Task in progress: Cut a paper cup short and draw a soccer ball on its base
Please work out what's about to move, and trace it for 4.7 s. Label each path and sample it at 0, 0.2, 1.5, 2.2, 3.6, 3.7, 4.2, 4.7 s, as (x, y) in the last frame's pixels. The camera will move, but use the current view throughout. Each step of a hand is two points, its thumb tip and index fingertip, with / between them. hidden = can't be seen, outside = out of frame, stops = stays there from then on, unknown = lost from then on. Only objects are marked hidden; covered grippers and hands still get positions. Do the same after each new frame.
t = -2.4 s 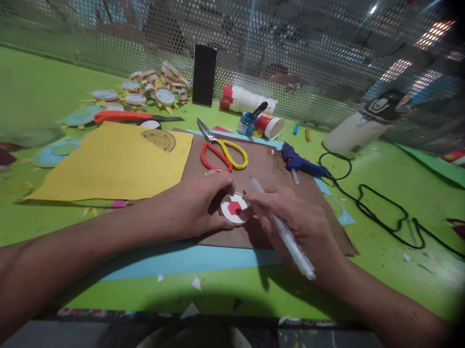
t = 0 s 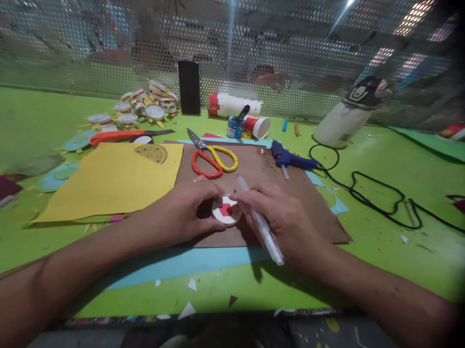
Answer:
clear plastic pen: (262, 223) (261, 226) (292, 195) (273, 195) (292, 174) (294, 172) (294, 178) (297, 187)
left hand: (228, 224)/(221, 210) (229, 223)/(220, 210) (228, 222)/(223, 217) (227, 222)/(222, 206) (231, 222)/(222, 194) (231, 221)/(222, 194) (228, 221)/(224, 194) (229, 220)/(221, 202)
right hand: (245, 212)/(229, 207) (242, 216)/(229, 210) (263, 186)/(249, 164) (254, 190)/(242, 178) unknown

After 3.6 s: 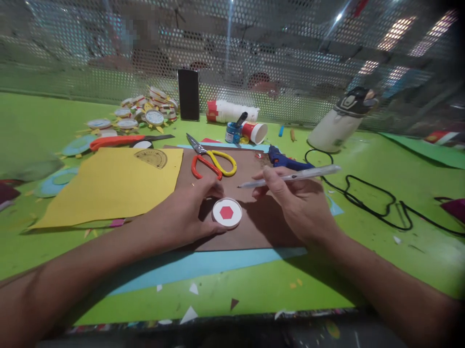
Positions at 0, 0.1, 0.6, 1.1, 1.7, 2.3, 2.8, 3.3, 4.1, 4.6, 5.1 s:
clear plastic pen: (290, 178) (291, 176) (291, 182) (295, 190) (291, 188) (293, 173) (261, 172) (261, 179) stops
left hand: (232, 225)/(222, 197) (232, 224)/(222, 197) (228, 224)/(223, 198) (229, 223)/(221, 206) (226, 222)/(225, 220) (215, 229)/(223, 221) (207, 241)/(226, 221) (209, 239)/(223, 221) (210, 232)/(221, 222) stops

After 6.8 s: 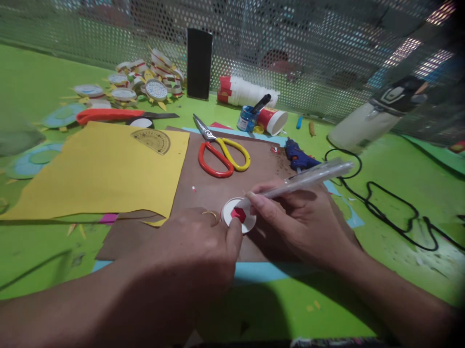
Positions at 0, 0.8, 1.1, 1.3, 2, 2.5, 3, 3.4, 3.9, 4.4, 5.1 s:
clear plastic pen: (295, 186) (299, 187) (300, 186) (302, 183) (298, 187) (297, 185) (309, 181) (303, 186) stops
left hand: (218, 246)/(235, 226) (221, 254)/(229, 243) (222, 251)/(231, 243) (220, 249)/(230, 245) (207, 265)/(236, 235) (222, 257)/(237, 243) (220, 252)/(232, 244) (213, 254)/(232, 239) unknown
right hand: (251, 199)/(249, 205) (254, 200)/(251, 205) (256, 198)/(254, 204) (258, 195)/(256, 204) (252, 199)/(247, 206) (257, 196)/(255, 208) (265, 192)/(261, 200) (263, 194)/(258, 202) (262, 197)/(259, 206) (265, 199)/(263, 216) (264, 198)/(260, 211)

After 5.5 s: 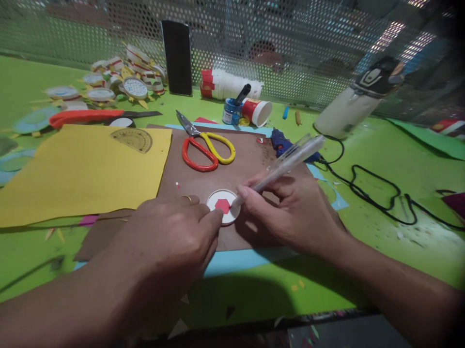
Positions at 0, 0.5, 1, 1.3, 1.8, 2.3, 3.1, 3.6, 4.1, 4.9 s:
clear plastic pen: (278, 172) (283, 170) (288, 182) (289, 212) (274, 237) (273, 243) (274, 261) (276, 257) (275, 257) (275, 249)
left hand: (205, 231)/(210, 231) (212, 213)/(214, 222) (212, 203)/(217, 212) (210, 200)/(214, 213) (209, 204)/(211, 216) stops
right hand: (244, 189)/(245, 207) (245, 187)/(244, 200) (246, 196)/(254, 229) (238, 217)/(232, 218) (226, 218)/(222, 223) (222, 222)/(220, 233) (220, 232)/(217, 230) (221, 229)/(214, 232) (223, 230)/(216, 229) (217, 228)/(219, 236)

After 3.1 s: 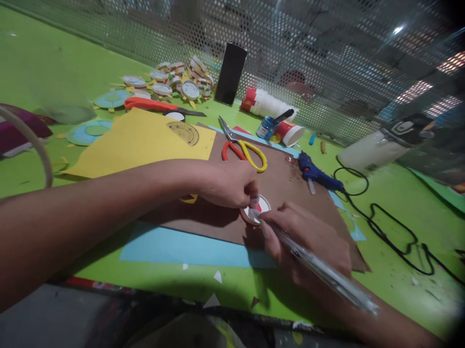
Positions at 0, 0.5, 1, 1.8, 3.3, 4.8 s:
clear plastic pen: (314, 261) (315, 259) (317, 258) (315, 252) (327, 262) (342, 238)
left hand: (241, 204)/(247, 212) (242, 205)/(248, 212) (242, 205)/(248, 211) (245, 205)/(246, 212) (244, 204)/(249, 212) (252, 208)/(244, 213)
right hand: (262, 227)/(257, 226) (262, 225)/(253, 227) (266, 226)/(257, 224) (260, 223)/(256, 231) (272, 226)/(261, 230) (285, 223)/(280, 222)

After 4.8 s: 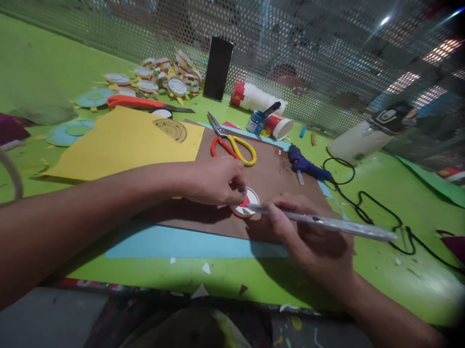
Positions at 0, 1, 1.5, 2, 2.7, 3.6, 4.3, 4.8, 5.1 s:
clear plastic pen: (320, 222) (309, 212) (313, 211) (315, 210) (311, 210) (318, 206) (316, 201) (315, 206) (315, 202)
right hand: (269, 213)/(264, 211) (266, 206)/(261, 208) (272, 203)/(266, 207) (275, 205)/(268, 208) (270, 205)/(263, 206) (277, 202)/(271, 208) (278, 196)/(273, 203) (275, 203)/(268, 208) (277, 198)/(272, 203)

